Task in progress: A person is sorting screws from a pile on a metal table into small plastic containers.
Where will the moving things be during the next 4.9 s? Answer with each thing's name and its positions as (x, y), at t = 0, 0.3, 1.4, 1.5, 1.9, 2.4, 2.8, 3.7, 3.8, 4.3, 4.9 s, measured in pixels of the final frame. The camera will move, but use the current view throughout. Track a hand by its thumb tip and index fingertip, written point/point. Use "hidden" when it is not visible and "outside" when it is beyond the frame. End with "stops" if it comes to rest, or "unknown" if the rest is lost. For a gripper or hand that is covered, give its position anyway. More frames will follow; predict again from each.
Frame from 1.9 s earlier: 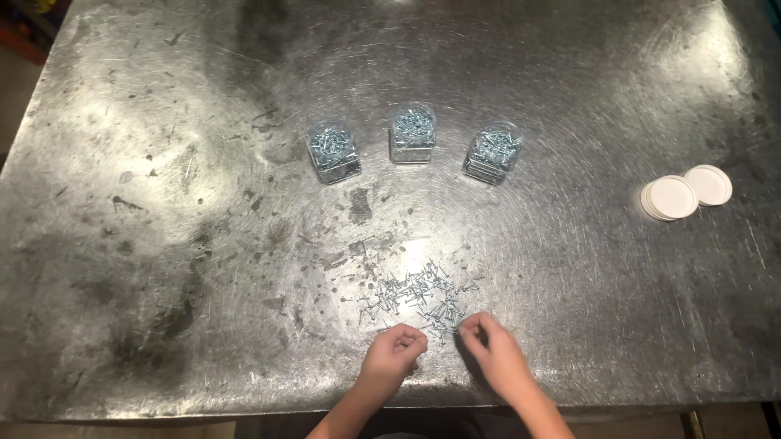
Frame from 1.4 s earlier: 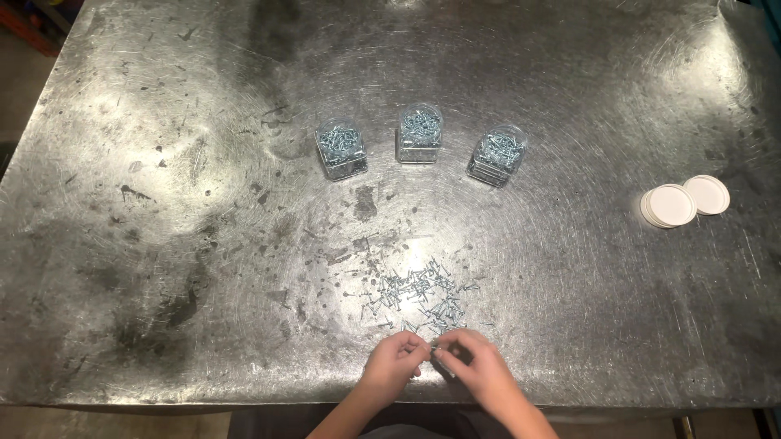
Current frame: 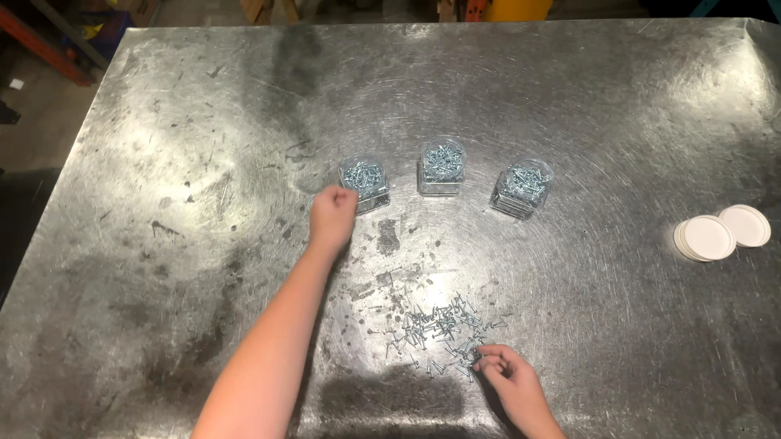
small silver screw: (354, 191) (362, 171) hidden hidden hidden hidden hidden hidden hidden hidden hidden
small silver screw: (476, 354) (478, 363) (433, 371) (432, 375) (423, 383) (415, 368) (364, 257) hidden hidden hidden hidden
left hand: (353, 192)/(352, 207) (362, 178)/(367, 186) (429, 377)/(432, 382) (426, 378)/(429, 387) (418, 383)/(419, 380) (410, 372)/(415, 368) (363, 258)/(365, 281) (350, 176)/(355, 171) (353, 177)/(353, 180) (352, 161)/(351, 174) (404, 349)/(420, 349)
right hand: (483, 366)/(476, 352) (485, 367)/(482, 364) (435, 377)/(439, 370) (438, 376)/(438, 368) (475, 359)/(473, 350) (461, 359)/(466, 354) (465, 357)/(468, 353) (459, 355)/(458, 345) stops

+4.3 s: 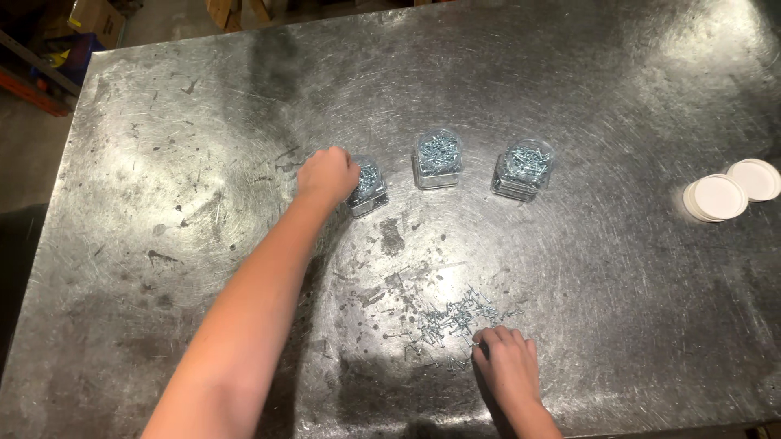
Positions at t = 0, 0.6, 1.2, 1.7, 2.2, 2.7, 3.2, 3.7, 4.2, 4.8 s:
small silver screw: hidden hidden hidden (421, 342) (344, 232) (347, 166) hidden hidden hidden hidden
small silver screw: hidden hidden hidden hidden hidden (481, 347) (468, 351) (445, 370) (438, 389) (431, 379)
left hand: (344, 167)/(345, 180) (423, 354)/(439, 352) (462, 361)/(467, 364) (423, 344)/(430, 372) (346, 235)/(349, 238) (337, 176)/(347, 177) (406, 267)/(406, 265) (443, 374)/(444, 377) (437, 394)/(438, 394) (430, 389)/(430, 388)
right hand: (476, 350)/(476, 341) (475, 347)/(477, 340) (488, 353)/(480, 363) (478, 372)/(480, 359) (477, 363)/(478, 361) (486, 361)/(481, 345) (472, 357)/(468, 354) (448, 374)/(444, 365) (487, 326)/(490, 315) (485, 321)/(487, 322)

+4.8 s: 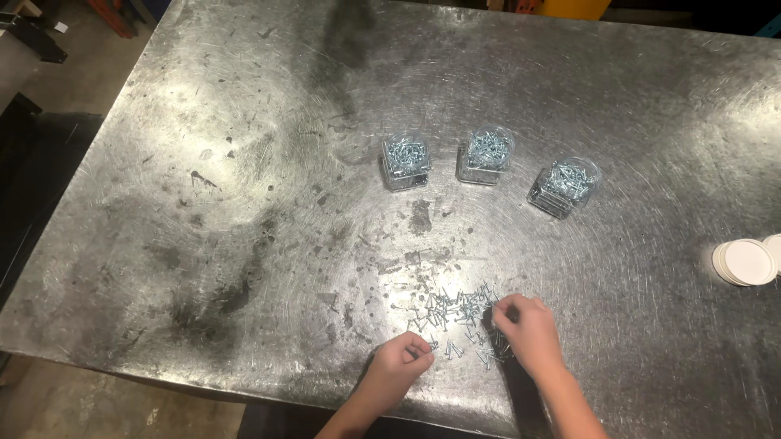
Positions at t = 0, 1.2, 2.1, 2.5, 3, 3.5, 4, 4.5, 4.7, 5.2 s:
small silver screw: (493, 306) (494, 335) (460, 345) (454, 373) (447, 371) (441, 361) (450, 346) (411, 194) (406, 146) hidden
small silver screw: hidden hidden hidden hidden hidden (490, 359) (488, 347) stops
left hand: (431, 356)/(430, 356) (395, 146)/(408, 145) (454, 349)/(459, 328) (453, 382)/(448, 382) (447, 376)/(447, 383) (440, 372)/(442, 362) (450, 351)/(447, 350) (416, 199)/(416, 204) (399, 153)/(405, 147) (395, 150)/(399, 143)
right hand: (495, 312)/(496, 315) (500, 338)/(502, 341) (465, 349)/(464, 343) (459, 382)/(454, 371) (477, 368)/(487, 364) (496, 355)/(493, 359) (495, 351)/(495, 341) (489, 348)/(487, 336) (484, 351)/(484, 341) (484, 354)/(487, 346)

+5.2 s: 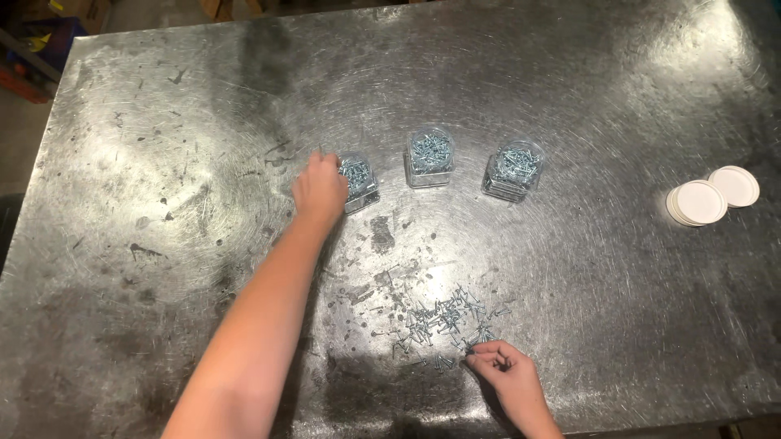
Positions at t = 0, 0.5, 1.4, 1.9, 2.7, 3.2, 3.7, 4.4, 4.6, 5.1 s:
small silver screw: (467, 355) (443, 363) (440, 370) (435, 360) (367, 244) hidden hidden hidden hidden hidden
small silver screw: hidden hidden hidden hidden (437, 354) (442, 359) (436, 352) (435, 366) (437, 366) (424, 320)
left hand: (332, 178)/(336, 169) (444, 377)/(444, 372) (440, 380)/(442, 377) (437, 368)/(439, 368) (370, 247)/(365, 242) (355, 168)/(358, 164) (421, 345)/(427, 332) (434, 378)/(433, 371) (438, 375)/(437, 374) (427, 325)/(425, 319)
right hand: (469, 363)/(470, 352) (448, 360)/(447, 366) (489, 340)/(494, 339) (493, 338)/(496, 341) (443, 352)/(438, 354) (446, 366)/(443, 366) (439, 357)/(440, 342) (439, 363)/(435, 361) (441, 369)/(434, 364) (442, 368)/(452, 360)

